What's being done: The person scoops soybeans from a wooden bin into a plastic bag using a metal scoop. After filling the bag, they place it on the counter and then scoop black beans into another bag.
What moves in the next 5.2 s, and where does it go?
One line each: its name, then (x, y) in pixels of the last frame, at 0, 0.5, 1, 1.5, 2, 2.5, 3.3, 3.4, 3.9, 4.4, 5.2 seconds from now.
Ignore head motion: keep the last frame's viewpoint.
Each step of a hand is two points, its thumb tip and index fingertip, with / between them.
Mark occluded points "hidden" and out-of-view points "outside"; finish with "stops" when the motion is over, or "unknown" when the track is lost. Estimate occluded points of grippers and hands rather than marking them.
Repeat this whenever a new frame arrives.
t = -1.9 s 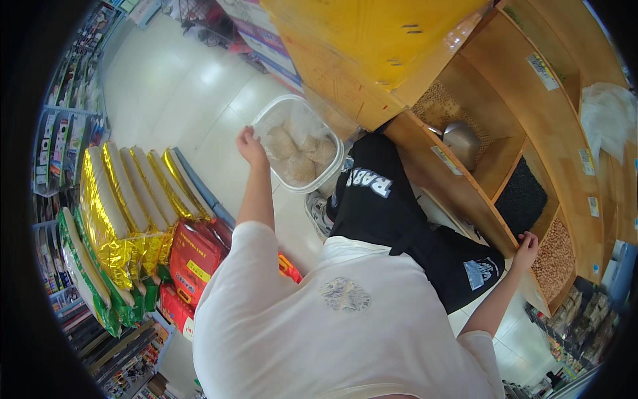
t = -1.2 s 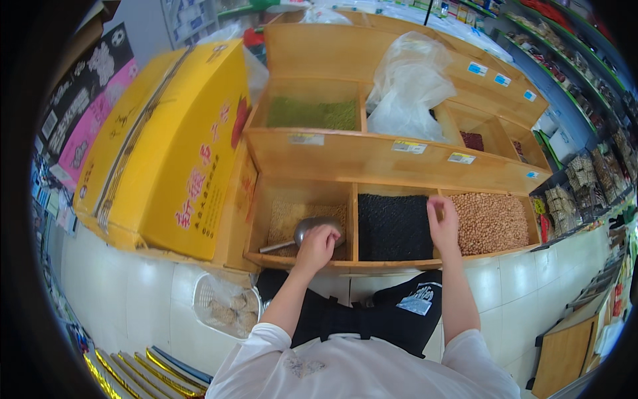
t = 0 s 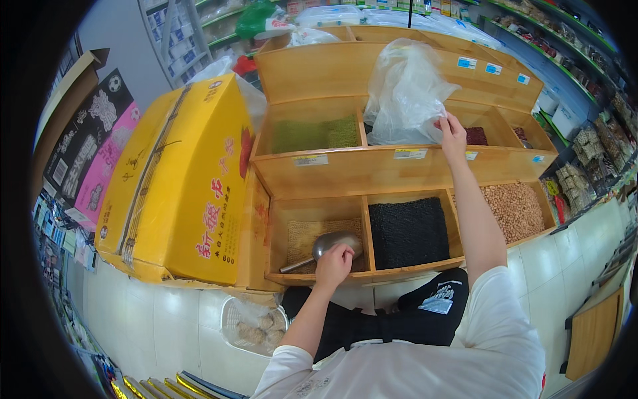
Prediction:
clear plastic bag: (411, 105) (397, 193) (445, 250) (404, 252) (410, 232) (405, 248) (366, 222) (356, 225) (319, 232) (307, 246) (312, 242)
metal scoop: (334, 245) (334, 245) (334, 245) (334, 245) (334, 245) (334, 245) (334, 245) (334, 245) (334, 245) (334, 245) (318, 246)
left hand: (349, 252)/(350, 253) (378, 249)/(375, 230) (398, 283)/(414, 260) (392, 257)/(391, 235) (412, 262)/(414, 254) (409, 256)/(404, 233) (363, 234)/(349, 231) (372, 235)/(367, 229) (320, 234)/(313, 228) (297, 239)/(287, 217) (272, 240)/(277, 230)
right hand: (442, 117)/(437, 113) (413, 252)/(408, 243) (461, 246)/(449, 234) (409, 259)/(415, 242) (430, 254)/(432, 242) (427, 295)/(437, 279) (419, 243)/(419, 239) (408, 246)/(408, 243) (378, 238)/(380, 240) (338, 216)/(332, 215) (345, 265)/(338, 264)

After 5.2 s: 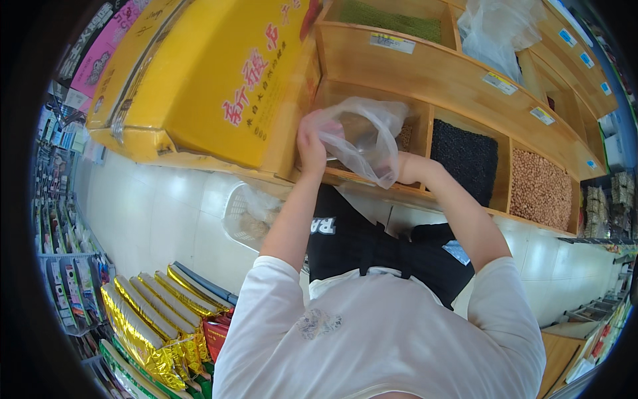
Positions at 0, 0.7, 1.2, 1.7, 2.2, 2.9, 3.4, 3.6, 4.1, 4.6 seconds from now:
clear plastic bag: (359, 138) (352, 127) (358, 135) (373, 142) (408, 148) (394, 139) (399, 141) (399, 139) (389, 140) (392, 137)
metal scoop: (361, 145) (361, 135) (400, 158) (482, 176) (483, 177) (475, 165) (483, 164) (474, 163) (434, 147) (449, 138)
left hand: (313, 124)/(321, 113) (317, 128)/(316, 107) (315, 125)/(315, 108) (338, 121)/(341, 114) (381, 112)/(376, 105) (362, 127)/(365, 126) (373, 133)/(370, 126) (375, 133)/(372, 124) (357, 125)/(363, 118) (355, 121)/(362, 119)
right hand: (387, 174)/(378, 171) (342, 162)/(338, 157) (427, 182)/(421, 174) (513, 217)/(516, 214) (507, 219)/(511, 207) (489, 199)/(493, 199) (495, 211)/(497, 210) (500, 214)/(503, 208) (470, 168)/(478, 163) (488, 156)/(495, 146)

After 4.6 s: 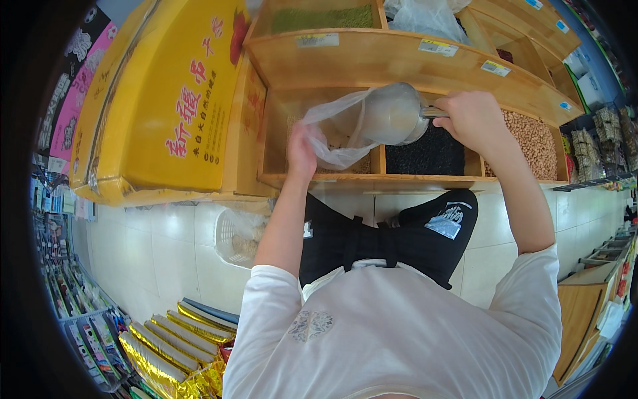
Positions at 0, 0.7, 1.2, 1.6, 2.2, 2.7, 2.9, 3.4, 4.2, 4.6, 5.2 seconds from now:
clear plastic bag: (344, 130) (365, 134) (352, 139) stops
metal scoop: (391, 116) (408, 125) (380, 142) (406, 141) (433, 140) (427, 137) (435, 133) (431, 134) (444, 140) (424, 137) (422, 134)
left hand: (304, 124)/(311, 120) (342, 113)/(354, 111) (319, 141)/(320, 132) (313, 140)/(315, 140) (308, 136)/(309, 150) (310, 138)/(312, 151) (312, 138)/(314, 151) (315, 139)/(315, 153) stops
right hand: (441, 123)/(447, 111) (466, 141)/(472, 136) (417, 142)/(427, 140) (456, 142)/(460, 132) (466, 155)/(469, 146) (452, 156)/(458, 151) (459, 161)/(465, 157) (476, 155)/(480, 141) (472, 158)/(477, 151) (445, 158)/(450, 152) (465, 158)/(469, 145)

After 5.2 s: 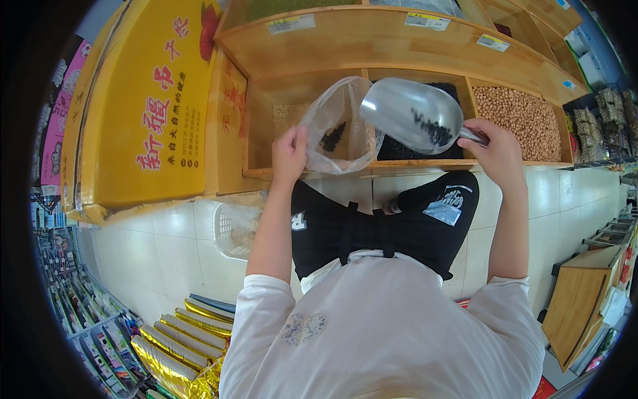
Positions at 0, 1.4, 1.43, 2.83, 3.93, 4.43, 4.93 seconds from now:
metal scoop: (415, 116) (426, 108) (429, 107) (419, 116) (388, 131) (440, 122) (418, 114)
right hand: (462, 142)/(466, 127) (451, 139)/(455, 131) (454, 140)/(458, 131) (444, 138)/(449, 130) (436, 141)/(435, 124) (471, 147)/(476, 136) (440, 138)/(444, 131)

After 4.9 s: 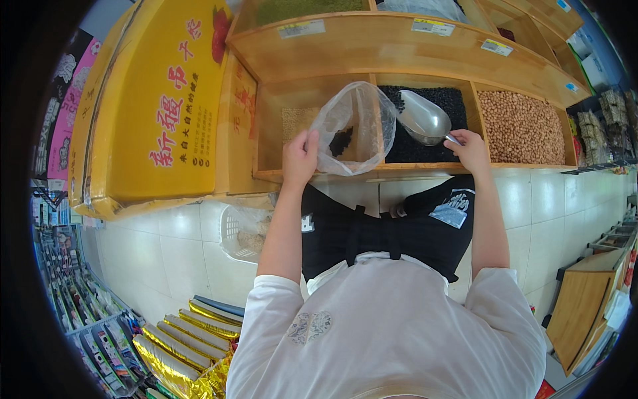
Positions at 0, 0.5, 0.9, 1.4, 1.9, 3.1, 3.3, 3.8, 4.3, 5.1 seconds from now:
metal scoop: (425, 119) (422, 113) (399, 139) (438, 126) (429, 118) (448, 127) (437, 123) (432, 117) (406, 130) (428, 124)
right hand: (445, 142)/(450, 135) (461, 148)/(462, 135) (446, 149)/(445, 133) (467, 144)/(472, 135) (452, 144)/(456, 136) (481, 148)/(486, 138) (464, 142)/(469, 134) (459, 147)/(462, 138) (457, 148)/(459, 131) (456, 142)/(460, 134)

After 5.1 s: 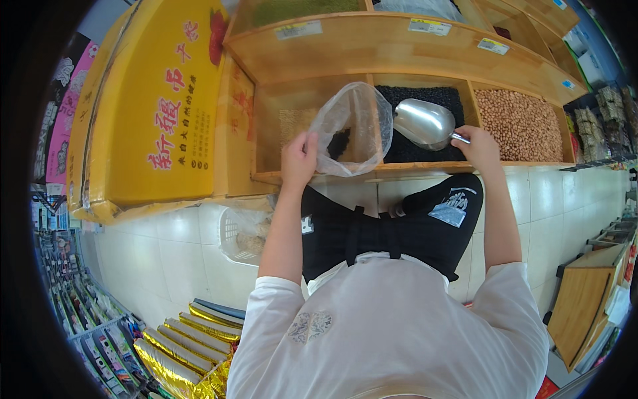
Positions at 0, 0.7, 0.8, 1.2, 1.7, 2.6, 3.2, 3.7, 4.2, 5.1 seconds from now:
metal scoop: (426, 124) (443, 111) (439, 114) (395, 141) (444, 130) (437, 113) (412, 130) (433, 123) (433, 118) (417, 129)
right hand: (454, 141)/(458, 133) (475, 147)/(477, 135) (478, 146)/(480, 134) (442, 150)/(441, 135) (477, 147)/(481, 137) (472, 151)/(474, 138) (464, 146)/(463, 129) (462, 140)/(466, 131) (460, 147)/(462, 140) (466, 143)/(467, 129)

